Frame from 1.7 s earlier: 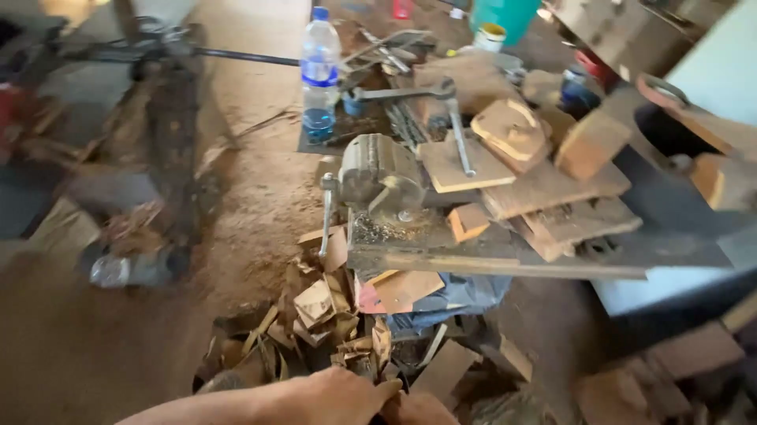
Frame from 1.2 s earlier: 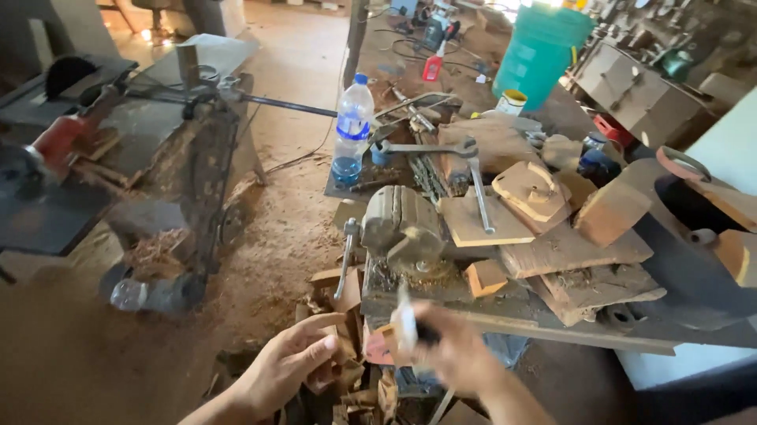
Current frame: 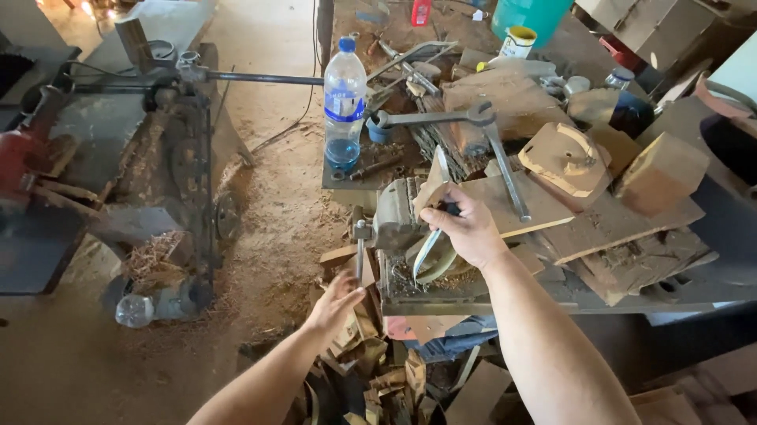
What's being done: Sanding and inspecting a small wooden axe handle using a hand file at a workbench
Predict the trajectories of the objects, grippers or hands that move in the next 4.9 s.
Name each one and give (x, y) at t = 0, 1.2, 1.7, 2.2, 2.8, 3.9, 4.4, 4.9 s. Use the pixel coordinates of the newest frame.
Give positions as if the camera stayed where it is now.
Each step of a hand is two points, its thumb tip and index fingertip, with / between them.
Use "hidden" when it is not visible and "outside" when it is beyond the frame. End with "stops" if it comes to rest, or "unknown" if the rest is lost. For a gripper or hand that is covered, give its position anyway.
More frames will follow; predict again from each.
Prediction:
small rusty axe head: (433, 189) (438, 181) (440, 180) (442, 176) (435, 167) (434, 174) (429, 173) (434, 179)
blue and tan sandpaper strip: (428, 251) (425, 244) (423, 240) (424, 236) (418, 238) (426, 236) (420, 239) (429, 244)
steel bench vise handle: (360, 254) (363, 185) (360, 204) (359, 206) (356, 240) (361, 221) (357, 253) (360, 201)
left hand: (363, 292)/(342, 273) (373, 140)/(366, 138) (370, 173)/(370, 153) (366, 180)/(371, 168) (353, 280)/(354, 307) (369, 183)/(366, 182) (341, 309)/(346, 290) (366, 176)/(379, 186)
right hand: (417, 211)/(424, 210) (420, 210)/(428, 207) (423, 206)/(428, 205) (426, 206)/(432, 204) (425, 199)/(428, 209) (428, 192)/(426, 194) (433, 193)/(423, 189) (431, 196)/(431, 198)

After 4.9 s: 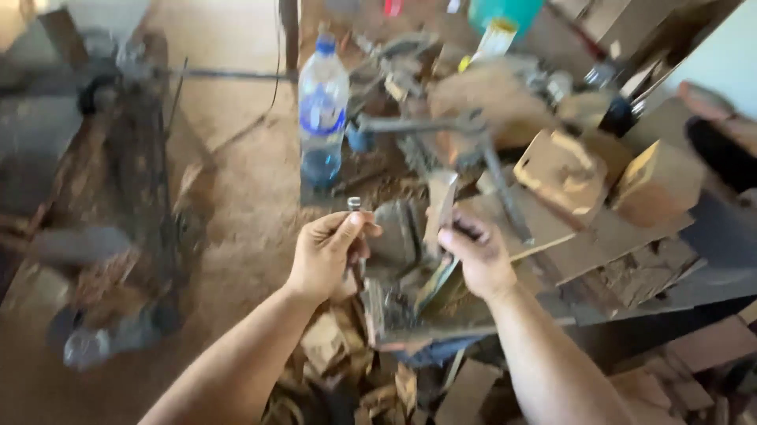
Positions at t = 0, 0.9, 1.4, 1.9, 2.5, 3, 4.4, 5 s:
small rusty axe head: (440, 207) (430, 232) (449, 252) (434, 210) (433, 215) (425, 220) (419, 219) (418, 222)
blue and tan sandpaper strip: (438, 283) (440, 321) (477, 347) (508, 350) (499, 364) (477, 320) (447, 279) (444, 284)
steel bench vise handle: (356, 242) (354, 279) (354, 279) (354, 279) (354, 279) (354, 279) (341, 249) (340, 274)
left hand: (361, 208)/(376, 218) (433, 270)/(458, 228) (449, 276)/(474, 221) (437, 231)/(428, 200) (424, 231)/(417, 212) (421, 240)/(414, 215) (329, 167)/(339, 182) (358, 316)/(364, 337)
right hand: (436, 226)/(437, 228) (431, 230)/(423, 235) (467, 221)/(453, 259) (501, 239)/(468, 243) (486, 276)/(464, 271) (455, 242)/(451, 221) (430, 210)/(420, 194) (429, 218)/(422, 200)

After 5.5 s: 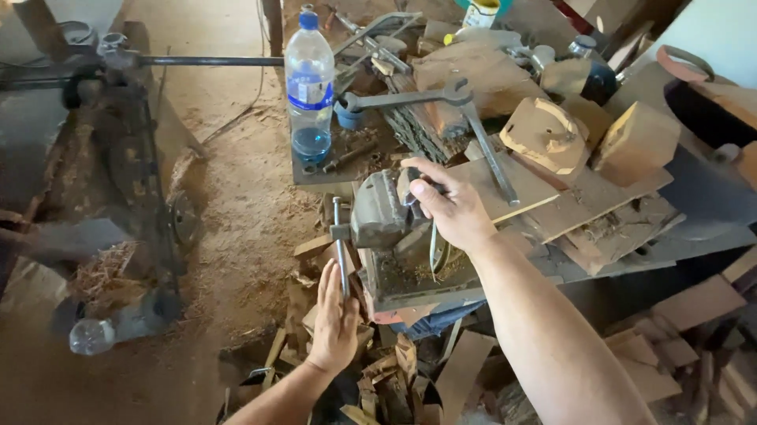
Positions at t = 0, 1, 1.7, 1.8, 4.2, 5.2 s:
blue and tan sandpaper strip: (436, 248) (430, 243) (439, 244) (439, 250) hidden (521, 405)
steel bench vise handle: (341, 248) (335, 242) (342, 227) (347, 221) (376, 259) (368, 258)
left hand: (347, 300)/(336, 268) (315, 233)/(313, 215) (353, 219)/(352, 212) (368, 222)/(359, 212) (379, 282)/(360, 274) (376, 284)/(355, 269)

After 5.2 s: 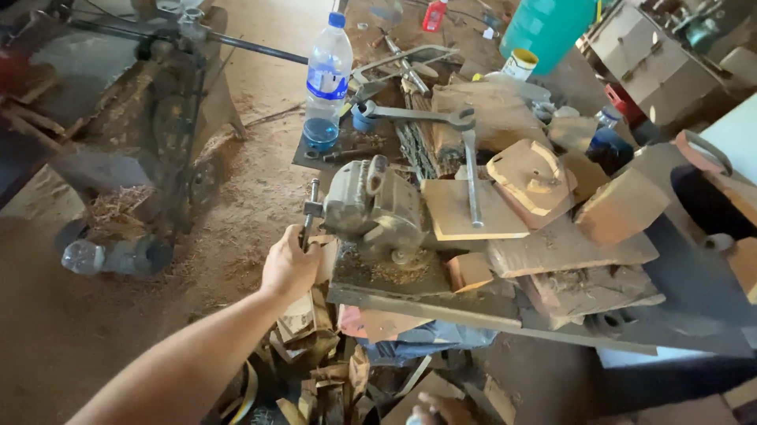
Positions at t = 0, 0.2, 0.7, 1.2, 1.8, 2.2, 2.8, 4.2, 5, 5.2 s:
blue and tan sandpaper strip: (423, 414) (404, 387) (328, 295) (338, 259) (363, 210) (358, 201) (366, 198) (373, 178) (381, 173) (377, 173)
left hand: (315, 247)/(305, 232) (300, 242)/(283, 220) (285, 266)/(312, 258) (313, 229)/(308, 236) (351, 172)/(331, 168) (347, 168)/(352, 138) (351, 163)/(359, 141) (387, 119)/(389, 119) (387, 113)/(387, 118) (386, 111)/(386, 118)
right hand: (406, 419)/(412, 396) (421, 388)/(418, 382) (361, 339)/(361, 323) (355, 300)/(365, 285) (359, 233)/(368, 268) (352, 228)/(360, 258) (360, 227)/(360, 249) (374, 188)/(373, 212) (385, 195)/(388, 219) (378, 194)/(382, 217)

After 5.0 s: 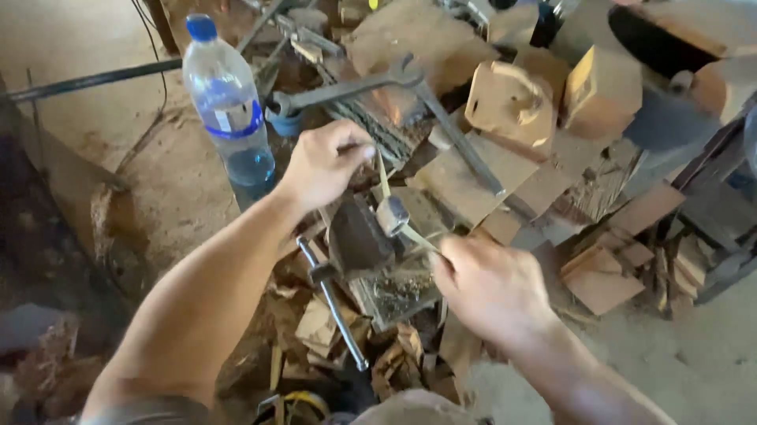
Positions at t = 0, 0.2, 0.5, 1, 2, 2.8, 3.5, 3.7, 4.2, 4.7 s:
blue and tan sandpaper strip: (410, 236) (407, 240) (385, 195) (405, 245) (387, 198) (385, 202) (412, 259) (409, 249) (422, 268) (517, 390)
left hand: (368, 158)/(371, 163) (366, 157)/(370, 164) (363, 149)/(367, 149) (363, 166)/(364, 164) (366, 157)/(371, 158) (360, 166)/(364, 164) (370, 181)/(373, 180) (371, 171)/(372, 165) (363, 197)/(365, 198) (475, 398)/(465, 349)
right hand: (436, 263)/(455, 285) (430, 267)/(449, 288) (421, 265)/(441, 284) (422, 277)/(440, 296) (438, 268)/(452, 297) (429, 270)/(448, 291) (438, 294)/(447, 314) (439, 289)/(451, 303) (457, 308)/(475, 324) (552, 368)/(559, 379)

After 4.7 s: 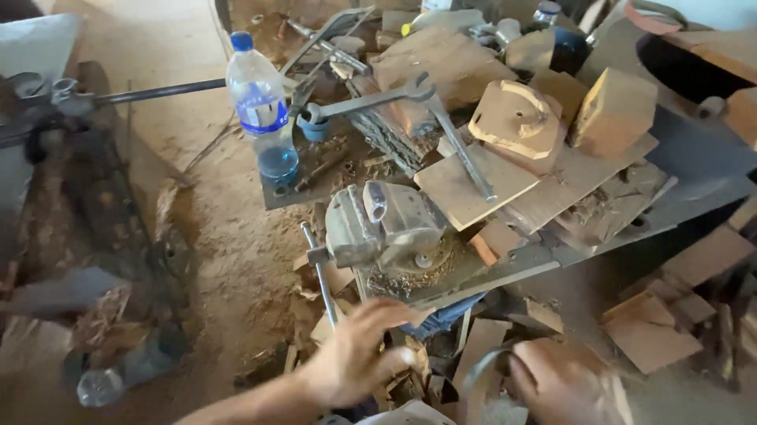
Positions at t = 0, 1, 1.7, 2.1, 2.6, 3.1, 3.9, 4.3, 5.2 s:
blue and tan sandpaper strip: (481, 375) (427, 255) (376, 255) (381, 248) (366, 229) (369, 226) (338, 180) (344, 180) (361, 230)
left hand: (408, 346)/(415, 311) (442, 385)/(448, 374) (337, 305)/(345, 264) (346, 305)/(354, 250) (326, 188)/(339, 156) (325, 165)/(337, 163) (315, 139)/(328, 137) (314, 141)/(320, 129) (318, 166)/(323, 158)
right hand: (519, 358)/(526, 372) (422, 293)/(404, 249) (386, 294)/(388, 306) (395, 283)/(386, 279) (366, 250)/(370, 279) (370, 267)/(388, 286) (370, 252)/(378, 282) (378, 260)/(391, 282) (385, 288)/(382, 299)

